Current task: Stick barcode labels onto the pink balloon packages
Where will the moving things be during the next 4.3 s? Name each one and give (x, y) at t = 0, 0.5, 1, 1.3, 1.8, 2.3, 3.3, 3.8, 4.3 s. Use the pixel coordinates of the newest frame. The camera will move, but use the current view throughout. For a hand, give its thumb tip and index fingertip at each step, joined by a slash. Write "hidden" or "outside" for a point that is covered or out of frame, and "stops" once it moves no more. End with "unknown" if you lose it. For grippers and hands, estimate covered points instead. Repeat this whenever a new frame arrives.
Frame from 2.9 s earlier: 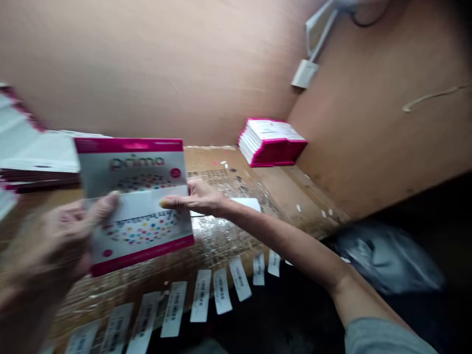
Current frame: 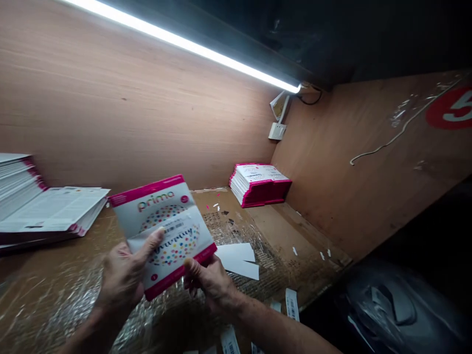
pink balloon package bundle: (164, 236) (228, 210) (229, 199) (226, 200) stops
pink balloon package bundle: hidden hidden hidden hidden outside outside (39, 323) outside outside
white paper strip: (165, 232) (230, 207) hidden hidden hidden hidden hidden hidden hidden
white paper strip: hidden hidden hidden hidden hidden hidden (146, 263) (193, 252) (192, 247)
white barcode label: (171, 229) (230, 206) hidden hidden hidden hidden hidden hidden hidden
right hand: (184, 260)/(186, 253) (238, 211)/(240, 214) (206, 201)/(212, 198) (36, 234)/(54, 210) outside outside (48, 336)/(48, 328) (158, 245)/(165, 244) (162, 235)/(164, 236)

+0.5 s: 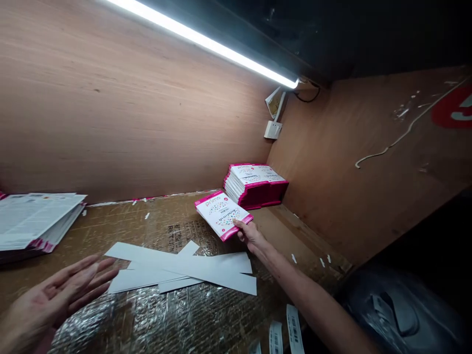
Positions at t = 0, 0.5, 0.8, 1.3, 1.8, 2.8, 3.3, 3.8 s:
pink balloon package bundle: (223, 214) (224, 202) (221, 204) stops
white paper strip: hidden hidden hidden hidden hidden (118, 294) (182, 267) (181, 261)
right hand: (234, 217)/(235, 220) (198, 206)/(205, 203) outside/(8, 224) outside outside outside (143, 258)/(151, 257) (147, 247)/(151, 248)

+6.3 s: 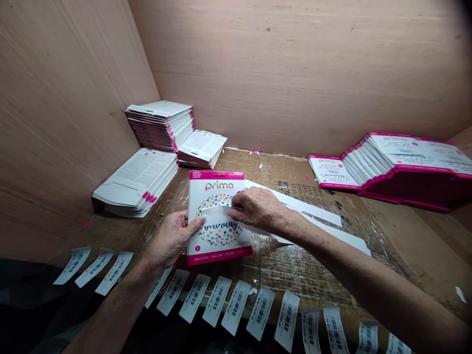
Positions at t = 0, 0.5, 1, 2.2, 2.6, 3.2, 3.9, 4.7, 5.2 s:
pink balloon package bundle: (219, 217) (221, 208) (226, 212) (248, 214) (252, 210) (255, 207) (248, 219) (241, 222) (60, 233)
white paper strip: (221, 212) (235, 207) (245, 209) (259, 212) (264, 207) (271, 207) (261, 218) (247, 219) hidden
left hand: (212, 218)/(207, 220) (212, 213)/(204, 217) (216, 215)/(210, 218) (221, 203)/(224, 205) (225, 201)/(228, 207) (227, 191)/(219, 197) (237, 208)/(237, 212) (235, 215)/(230, 222) (26, 243)/(43, 246)
right hand: (231, 210)/(240, 215) (249, 206)/(261, 205) (254, 208)/(251, 213) (263, 219)/(256, 217) (263, 214)/(257, 214) (265, 213)/(257, 211) (260, 224)/(251, 217) (252, 225)/(241, 216) (155, 235)/(157, 241)

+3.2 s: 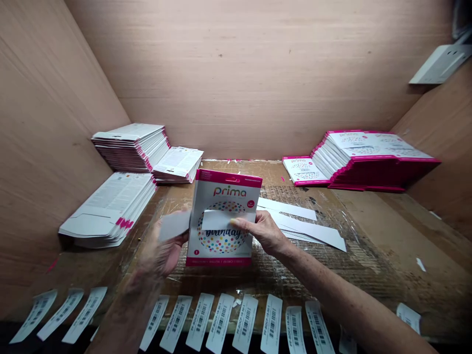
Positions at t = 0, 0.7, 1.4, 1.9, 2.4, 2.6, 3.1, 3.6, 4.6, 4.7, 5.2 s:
pink balloon package bundle: (224, 219) (219, 232) (217, 235) (72, 255) hidden outside (163, 229) (168, 229) (275, 170) (290, 167) (309, 167)
white paper strip: (224, 220) (218, 231) (211, 233) (26, 280) hidden outside (142, 232) (151, 229) (277, 166) (291, 163) hidden
white barcode label: (34, 317) (34, 317) (34, 317) (34, 317) (34, 317) (77, 324) (159, 228) (164, 226) (276, 168) (290, 164) hidden
left hand: (191, 209)/(189, 215) (204, 223)/(209, 226) (203, 231)/(204, 237) outside unknown
right hand: (234, 223)/(230, 222) (229, 234)/(225, 229) (222, 237)/(215, 229) (121, 266)/(129, 271) outside (13, 339)/(48, 326) (144, 230)/(166, 234) (157, 223)/(174, 226) (286, 174)/(286, 176) (297, 166)/(300, 168) (286, 176)/(291, 171)

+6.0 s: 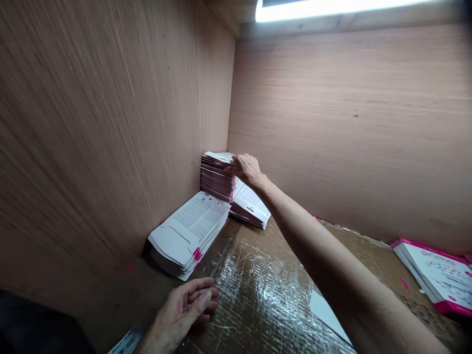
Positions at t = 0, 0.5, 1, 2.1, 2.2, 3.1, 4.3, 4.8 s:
pink balloon package bundle: (220, 157) (218, 158) (244, 140) (333, 324) (331, 316) (316, 353) (321, 347) outside
white paper strip: hidden hidden hidden hidden hidden (338, 327) (320, 346) outside
left hand: (213, 287)/(214, 281) (220, 286)/(220, 282) (227, 282)/(221, 270) (309, 336)/(302, 331) (310, 335)/(298, 326) (311, 349)/(284, 331) outside/(285, 324) (323, 349)/(324, 344)
right hand: (226, 168)/(234, 166) (222, 170)/(231, 168) (266, 156)/(261, 156) outside/(333, 330) (360, 326)/(335, 312) (371, 325)/(369, 337) outside outside

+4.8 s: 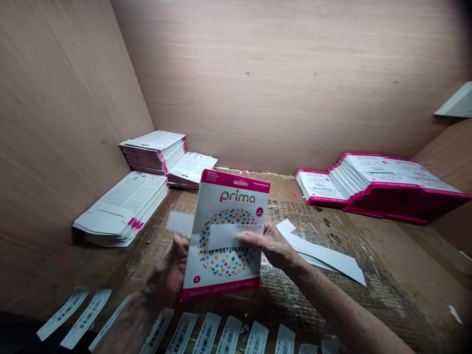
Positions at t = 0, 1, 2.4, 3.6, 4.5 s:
pink balloon package bundle: (228, 235) (229, 230) (225, 237) (79, 259) (170, 232)
white paper strip: (230, 236) (230, 231) (222, 241) (87, 261) (173, 233)
white barcode label: (63, 314) (63, 314) (63, 314) (80, 301) (175, 234)
left hand: (182, 234)/(208, 239) (203, 221)/(206, 219) (217, 234)/(213, 233) (49, 268)/(66, 265) (158, 233)/(159, 234)
right hand: (240, 239)/(234, 234) (238, 234)/(232, 230) (234, 246)/(230, 238) (91, 290)/(121, 279) (178, 230)/(201, 214)

